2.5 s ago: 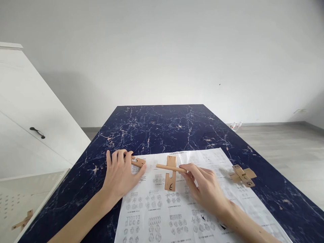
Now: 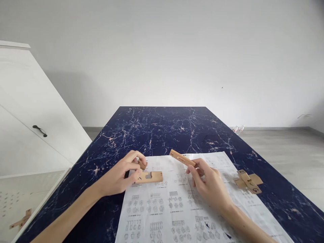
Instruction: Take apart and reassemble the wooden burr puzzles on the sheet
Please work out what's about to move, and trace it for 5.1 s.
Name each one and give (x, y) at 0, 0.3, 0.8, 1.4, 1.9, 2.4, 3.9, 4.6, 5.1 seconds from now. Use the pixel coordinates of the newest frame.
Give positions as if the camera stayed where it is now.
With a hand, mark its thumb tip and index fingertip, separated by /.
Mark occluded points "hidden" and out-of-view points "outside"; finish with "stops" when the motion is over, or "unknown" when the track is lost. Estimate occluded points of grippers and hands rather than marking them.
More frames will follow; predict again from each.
notched wooden piece marked 3: (149, 177) (136, 175) (134, 171) (131, 174) stops
slotted wooden piece marked 2: (183, 159) (182, 160) (181, 162) (166, 188) (143, 164) (140, 165) (135, 165) stops
assembled wooden cross burr puzzle: (249, 182) (249, 182) (249, 182) (249, 182) (249, 182) (249, 182) (230, 194) (156, 186) (160, 175)
left hand: (141, 169)/(136, 184) (131, 166)/(124, 177) (127, 162)/(118, 168) (164, 197)/(164, 182) (137, 157)/(134, 169) (134, 157)/(132, 161) (161, 197)/(163, 195) (155, 188)/(166, 181) (163, 187)/(164, 167)
right hand: (189, 166)/(190, 173) (189, 167)/(189, 173) (187, 169)/(189, 176) (176, 187)/(176, 193) (178, 184)/(175, 185) (179, 184)/(176, 188) (221, 194)/(221, 177) (159, 196)/(157, 168) (167, 182)/(165, 185)

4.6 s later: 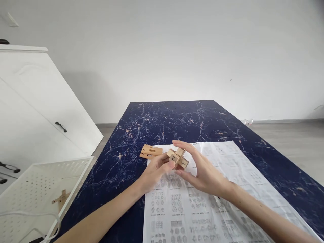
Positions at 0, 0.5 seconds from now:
left hand: (176, 162)/(183, 159) (181, 163)/(179, 150)
right hand: (178, 169)/(176, 147) (183, 161)/(180, 164)

